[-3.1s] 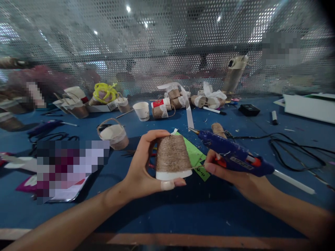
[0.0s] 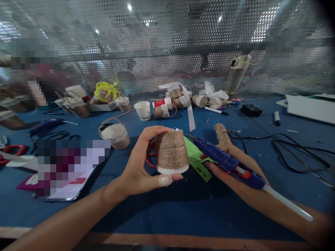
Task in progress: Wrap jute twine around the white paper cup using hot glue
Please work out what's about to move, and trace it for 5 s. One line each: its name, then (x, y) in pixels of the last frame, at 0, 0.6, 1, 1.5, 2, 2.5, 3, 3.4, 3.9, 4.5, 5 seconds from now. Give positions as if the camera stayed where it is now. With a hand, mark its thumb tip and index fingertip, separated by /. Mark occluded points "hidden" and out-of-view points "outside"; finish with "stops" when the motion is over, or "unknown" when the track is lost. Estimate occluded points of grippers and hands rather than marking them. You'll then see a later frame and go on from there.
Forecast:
twine-wrapped white paper cup: (172, 152) (150, 143) (165, 159) (170, 150) (169, 152) (169, 155) (166, 156) (170, 157) (166, 158) (164, 156) (171, 158)
blue hot glue gun: (228, 162) (223, 153) (238, 161) (249, 165) (247, 179) (244, 189) (244, 188) (246, 194) (247, 191) (239, 181) (230, 153)
jute twine spool: (222, 135) (202, 137) (212, 133) stops
left hand: (178, 180)/(168, 132) (148, 183)/(133, 119) (172, 202)/(156, 132) (173, 182)/(162, 127) (169, 188)/(161, 127) (180, 185)/(170, 130) (175, 195)/(164, 130) (179, 189)/(171, 135) (176, 199)/(163, 134) (171, 203)/(160, 131) (183, 198)/(165, 133)
right hand: (209, 164)/(210, 160) (209, 155)/(212, 153) (212, 164)/(208, 146) (218, 173)/(229, 172) (221, 186)/(237, 185) (222, 193)/(236, 187) (222, 191)/(238, 188) (224, 193)/(239, 190) (222, 193)/(240, 188) (219, 186)/(235, 185) (206, 170)/(198, 151)

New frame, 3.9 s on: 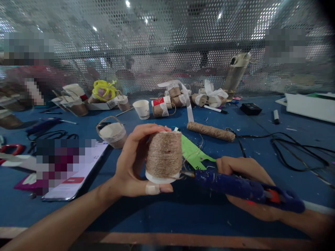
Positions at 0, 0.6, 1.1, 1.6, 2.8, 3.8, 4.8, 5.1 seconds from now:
twine-wrapped white paper cup: (164, 157) (162, 155) (170, 157) (170, 151) (183, 162) (178, 149) (151, 155) (164, 149)
blue hot glue gun: (246, 190) (238, 180) (229, 152) (230, 151) (228, 151) hidden (246, 165) (248, 171)
left hand: (174, 198)/(162, 132) (169, 202)/(158, 130) (182, 197)/(163, 132) (183, 183)/(164, 130) (193, 198)/(177, 139) (184, 171)/(177, 131) (148, 204)/(137, 123) (171, 186)/(154, 125)
right hand: (221, 192)/(239, 187) (217, 185)/(234, 183) (205, 169)/(197, 150) (204, 169)/(203, 167) (201, 164)/(203, 155) unknown

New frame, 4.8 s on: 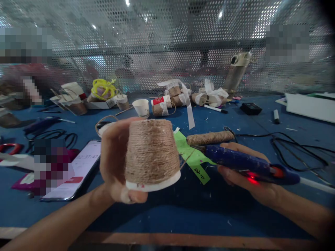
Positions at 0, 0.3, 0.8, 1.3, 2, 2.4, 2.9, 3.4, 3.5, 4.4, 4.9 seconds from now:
twine-wrapped white paper cup: (152, 155) (164, 148) (168, 150) (168, 150) (164, 152) (174, 151) (174, 148) (181, 152) (183, 154) (183, 147) (182, 144)
blue hot glue gun: (247, 165) (250, 171) (250, 184) (249, 188) (242, 174) (237, 151) (237, 149) (233, 147) (232, 147) (234, 147) (240, 159)
left hand: (149, 205)/(137, 121) (172, 185)/(154, 124) (173, 186)/(160, 127) (172, 188)/(158, 127) (169, 196)/(160, 124) (178, 185)/(168, 128) (179, 178)/(166, 125) (183, 183)/(172, 131) (185, 186)/(174, 132) (182, 173)/(178, 127) (178, 169)/(176, 127)
right hand: (218, 167)/(226, 171) (218, 173)/(234, 181) (221, 186)/(239, 187) (222, 187)/(242, 187) (218, 179)/(235, 183) (211, 165)/(206, 157) (209, 166)/(210, 166) (206, 160)/(210, 161) (205, 160)/(209, 159) (211, 157)/(210, 156) (208, 164)/(210, 151)

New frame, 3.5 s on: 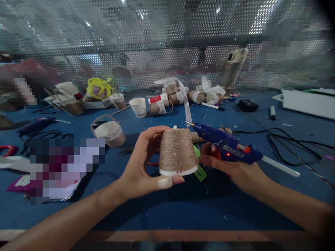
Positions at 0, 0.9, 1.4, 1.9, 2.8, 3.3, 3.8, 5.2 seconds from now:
twine-wrapped white paper cup: (177, 152) (179, 145) (177, 142) (173, 144) (164, 142) (162, 144) (164, 146) (161, 151)
blue hot glue gun: (227, 144) (229, 144) (234, 156) (232, 167) (241, 174) (243, 176) (243, 184) (245, 184)
left hand: (181, 184)/(168, 131) (178, 171)/(172, 125) (174, 167)/(170, 125) (176, 168)/(171, 127) (169, 171)/(156, 122) (170, 178)/(156, 123) (172, 178)/(161, 125) (166, 189)/(157, 126)
right hand: (200, 157)/(205, 157) (206, 154)/(206, 153) (204, 162)/(206, 149) (204, 170)/(207, 163) (212, 176)/(227, 183) (215, 176)/(231, 180) (216, 182)/(233, 184) (218, 185)/(234, 186)

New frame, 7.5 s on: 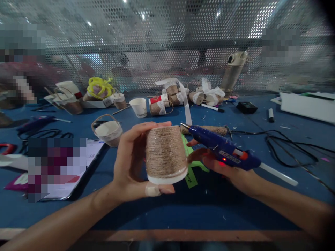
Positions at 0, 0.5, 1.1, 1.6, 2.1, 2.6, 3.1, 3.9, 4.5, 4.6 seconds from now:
twine-wrapped white paper cup: (166, 154) (163, 143) (167, 149) (167, 149) (170, 150) (174, 153) (178, 160) (180, 160) (178, 156) (178, 158)
blue hot glue gun: (224, 148) (235, 146) (254, 140) (243, 139) (235, 141) (229, 143) (223, 145) (228, 142) (231, 147) (231, 147)
left hand: (176, 199)/(156, 128) (173, 172)/(155, 122) (177, 174)/(168, 131) (177, 175)/(162, 129) (179, 181)/(162, 131) (183, 188)/(165, 134) (187, 201)/(169, 140) (184, 194)/(180, 139) (182, 186)/(183, 137) (181, 189)/(182, 139)
right hand: (202, 161)/(196, 146) (203, 157)/(207, 152) (216, 147)/(216, 148) (210, 151)/(212, 151) (205, 153)/(208, 152) (203, 155)/(204, 154) (196, 158)/(200, 159) (204, 152)/(200, 148) (205, 155)/(201, 148) (205, 156)/(200, 148)

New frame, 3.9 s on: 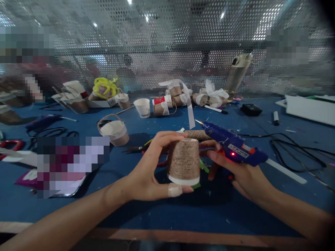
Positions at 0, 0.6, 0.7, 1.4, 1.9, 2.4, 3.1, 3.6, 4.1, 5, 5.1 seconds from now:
twine-wrapped white paper cup: (184, 161) (182, 157) (182, 159) (179, 155) (174, 159) (171, 175) (177, 165) (191, 208) (171, 157) (166, 153) (166, 154)
blue hot glue gun: (233, 144) (236, 149) (236, 150) (235, 156) (228, 140) (222, 137) (237, 153) (225, 145) (284, 173) (254, 187) (253, 187)
jute twine spool: (202, 135) (202, 135) (202, 135) (202, 135) (202, 135) (190, 118) (184, 110) stops
left hand: (188, 195)/(184, 140) (186, 187)/(187, 138) (185, 189)/(187, 140) (186, 182)/(185, 135) (176, 194)/(176, 135) (168, 236)/(175, 143) (178, 210)/(175, 140) outside/(204, 176) (176, 195)/(171, 135) (165, 193)/(159, 127) (166, 196)/(161, 128)
right hand: (208, 153)/(203, 149) (210, 156)/(205, 149) (209, 157)/(204, 149) (206, 161)/(201, 153) (209, 144)/(210, 141) (205, 143)/(203, 135) (210, 163)/(198, 148) (209, 154)/(198, 151) (243, 177)/(241, 172) (228, 192)/(237, 191) (227, 195)/(234, 193)

